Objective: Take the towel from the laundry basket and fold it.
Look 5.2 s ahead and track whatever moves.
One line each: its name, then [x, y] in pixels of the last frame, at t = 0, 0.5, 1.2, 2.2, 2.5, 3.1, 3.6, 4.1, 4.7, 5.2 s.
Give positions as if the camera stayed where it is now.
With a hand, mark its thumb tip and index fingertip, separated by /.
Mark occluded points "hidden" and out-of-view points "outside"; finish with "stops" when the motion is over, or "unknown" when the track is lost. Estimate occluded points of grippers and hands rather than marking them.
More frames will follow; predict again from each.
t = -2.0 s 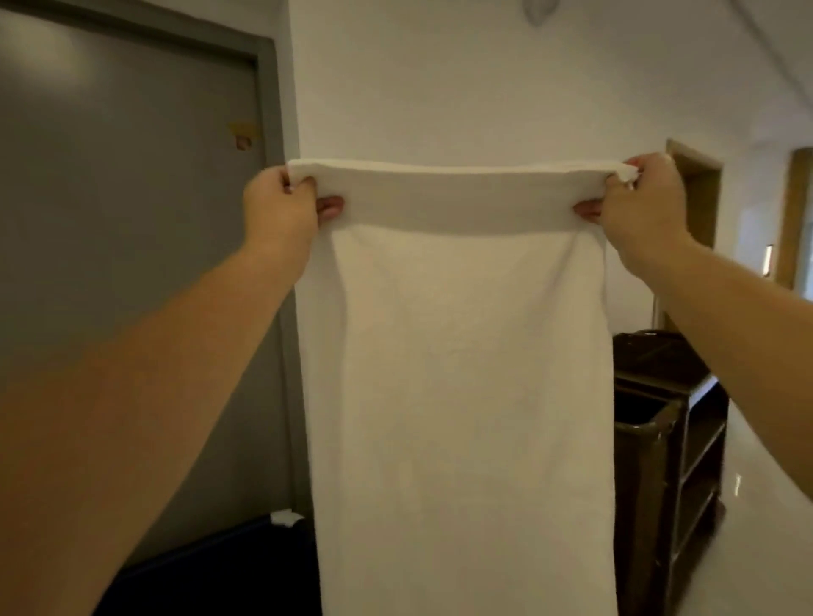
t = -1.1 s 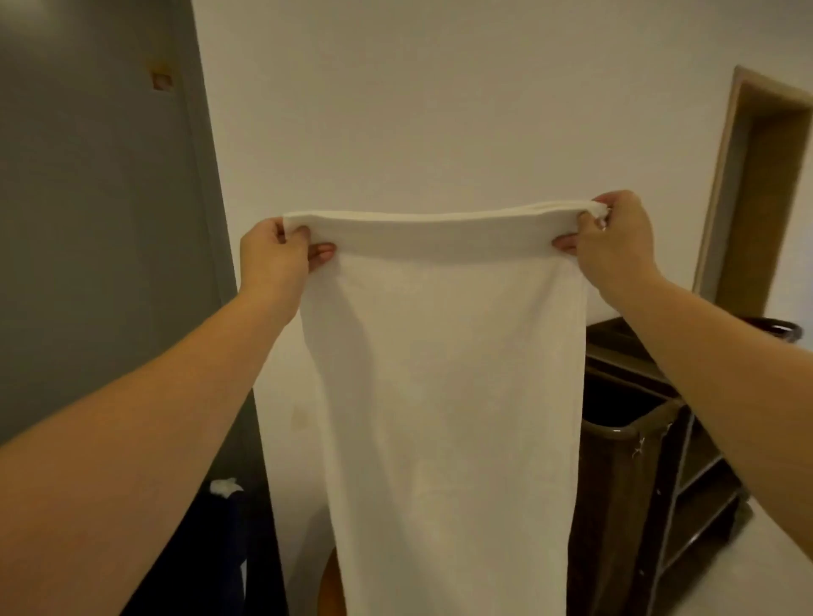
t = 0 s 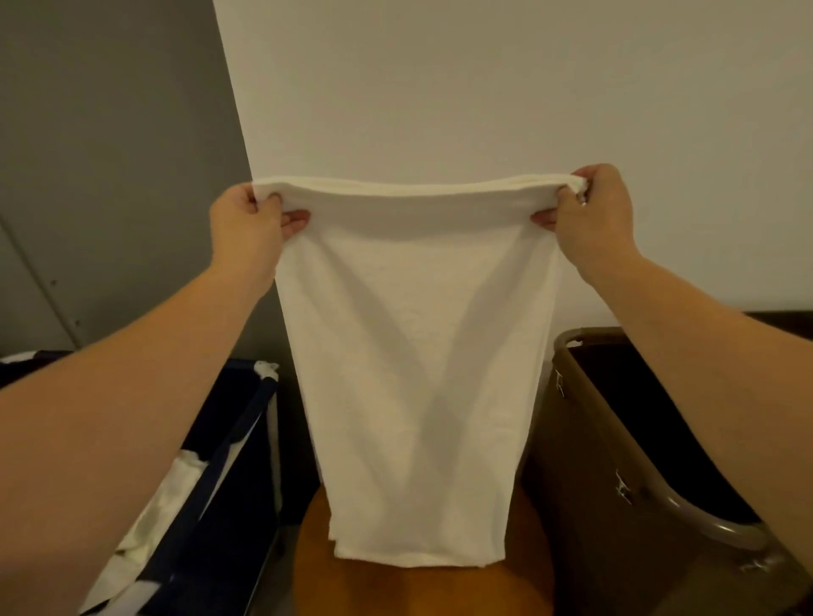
white towel: [417, 362] [418, 374] [415, 465] [418, 513] [426, 523] [424, 518] [417, 527] [417, 491] stops
left hand: [274, 198]/[281, 189] [324, 230]/[328, 224] [347, 380]/[349, 373] [351, 440]/[328, 445] [361, 417]/[345, 434] [358, 409]/[354, 402] [389, 440]/[381, 419] [403, 491]/[387, 456] [325, 502]/[321, 487] [199, 615]/[198, 594]
right hand: [569, 187]/[572, 181] [520, 227]/[520, 223] [484, 387]/[486, 380] [460, 473]/[480, 467] [455, 430]/[470, 428] [452, 420]/[468, 408] [426, 444]/[446, 426] [415, 488]/[443, 464] [422, 468]/[425, 460] [348, 508]/[344, 503]

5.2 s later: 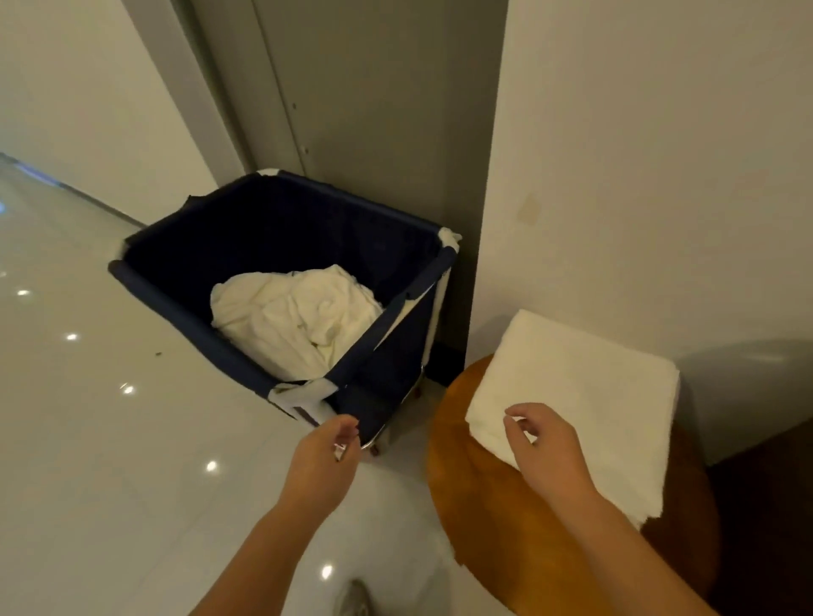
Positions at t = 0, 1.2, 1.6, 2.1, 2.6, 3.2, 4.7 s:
white towel: [299, 324] [299, 324] [299, 324] [299, 324] [299, 324] [256, 259] [235, 154]
left hand: [358, 438]/[359, 420] [203, 308]/[211, 304] [225, 286]/[233, 284] [248, 291]/[257, 291] [250, 295]/[259, 296] [263, 220]/[267, 213] [196, 71]/[207, 73]
right hand: [509, 418]/[504, 409] [294, 302]/[292, 305] [302, 289]/[300, 293] [292, 315]/[299, 318] [294, 308]/[296, 315] [264, 178]/[262, 185] outside/[224, 8]

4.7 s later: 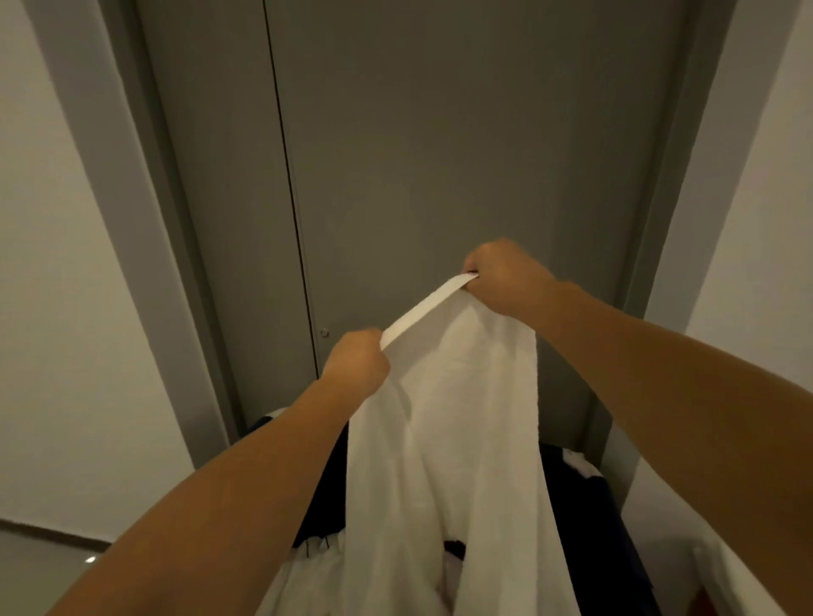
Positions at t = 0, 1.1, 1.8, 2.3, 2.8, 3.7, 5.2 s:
white towel: [451, 457] [443, 488] [407, 452] [427, 472] [446, 477] [407, 435] [480, 475]
left hand: [373, 351]/[377, 348] [432, 323]/[433, 340] [405, 251]/[414, 273] [401, 330]/[408, 337] [429, 332]/[426, 349] [361, 274]/[363, 295] [388, 426]/[388, 426]
right hand: [469, 278]/[467, 289] [455, 322]/[470, 341] [436, 468]/[444, 451] [459, 336]/[455, 350] [462, 369]/[469, 363] [509, 401]/[510, 412] [523, 318]/[526, 332]

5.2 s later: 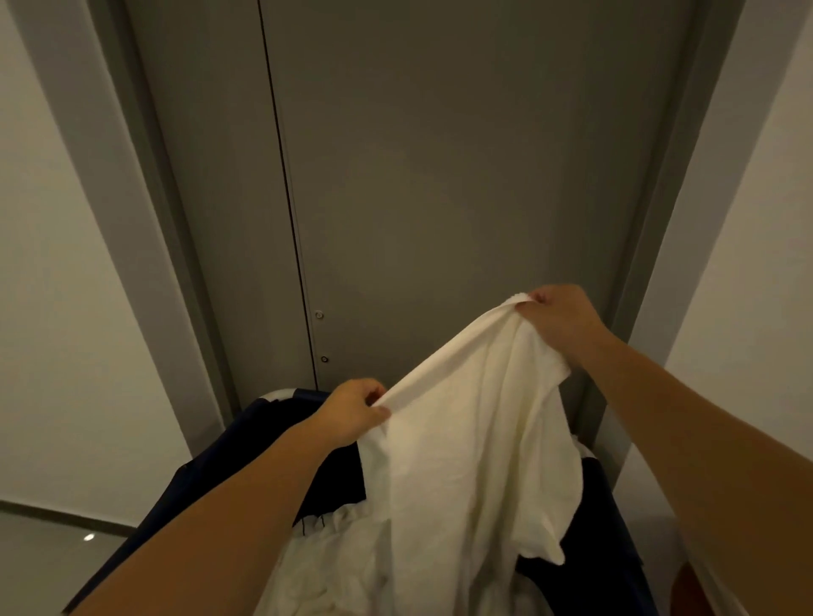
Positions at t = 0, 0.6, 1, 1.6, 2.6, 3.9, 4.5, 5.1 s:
white towel: [476, 457] [469, 495] [448, 492] [482, 504] [459, 499] [483, 478] [483, 480] [489, 484]
left hand: [385, 409]/[385, 408] [397, 359]/[390, 373] [442, 359]/[443, 355] [446, 377]/[455, 354] [471, 358]/[447, 334] [491, 374]/[474, 340] [487, 364]/[476, 334] [502, 381]/[493, 375]
right hand: [525, 300]/[528, 314] [510, 338]/[505, 336] [460, 390]/[446, 363] [457, 367]/[463, 374] [458, 360]/[460, 351] [489, 321]/[477, 314] [481, 326]/[473, 327] [486, 328]/[478, 329]

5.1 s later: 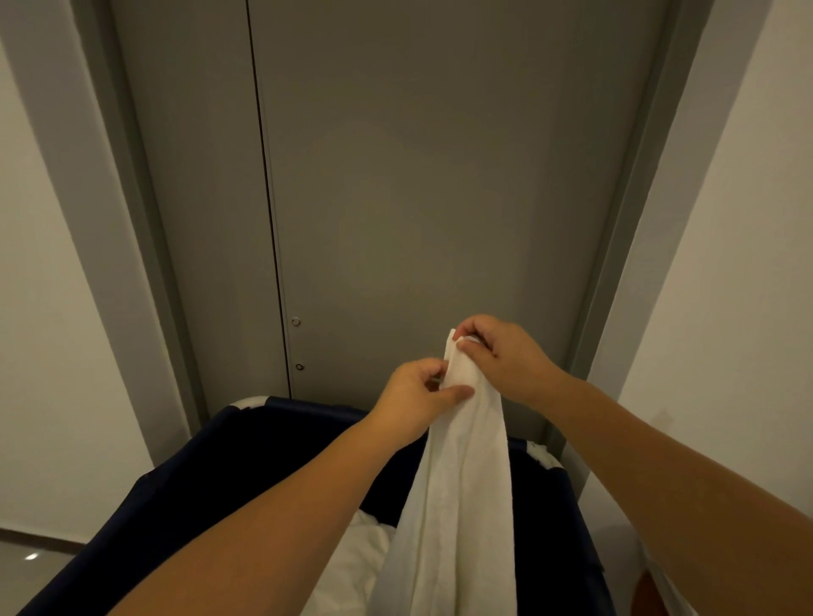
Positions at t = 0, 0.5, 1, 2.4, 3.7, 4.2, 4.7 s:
white towel: [457, 489] [440, 482] [454, 446] [451, 431] [444, 463] [452, 464] [449, 474]
left hand: [472, 389]/[464, 383] [444, 366]/[441, 375] [430, 380]/[419, 391] [383, 322]/[380, 316] [419, 365]/[426, 338] [423, 385]/[414, 373] [417, 398]/[394, 409]
right hand: [459, 337]/[451, 338] [458, 353]/[458, 347] [463, 272]/[468, 273] [554, 241]/[543, 236] [459, 304]/[456, 306] [479, 305]/[476, 306] [473, 310]/[470, 310]

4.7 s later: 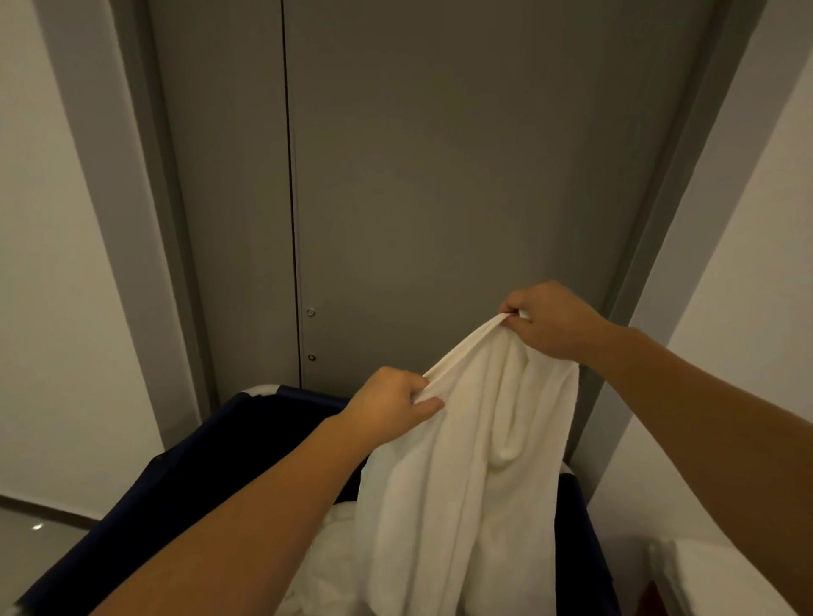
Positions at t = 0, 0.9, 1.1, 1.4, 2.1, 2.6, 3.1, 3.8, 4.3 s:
white towel: [470, 476] [475, 456] [470, 462] [457, 471] [452, 502] [441, 517] [445, 538] [457, 537] [487, 449]
left hand: [439, 397]/[415, 407] [330, 446]/[325, 474] [315, 442]/[307, 474] [303, 425]/[297, 440] [309, 417]/[300, 440] [409, 412]/[403, 437] [433, 423]/[434, 432] [443, 436]/[445, 424] [449, 390]/[452, 351]
right hand: [502, 311]/[498, 311] [535, 290]/[537, 293] [531, 294]/[532, 298] [534, 312]/[538, 318] [529, 342]/[550, 358] [452, 417]/[448, 408] [445, 440]/[434, 433] [474, 430]/[466, 431] [521, 300]/[508, 296]

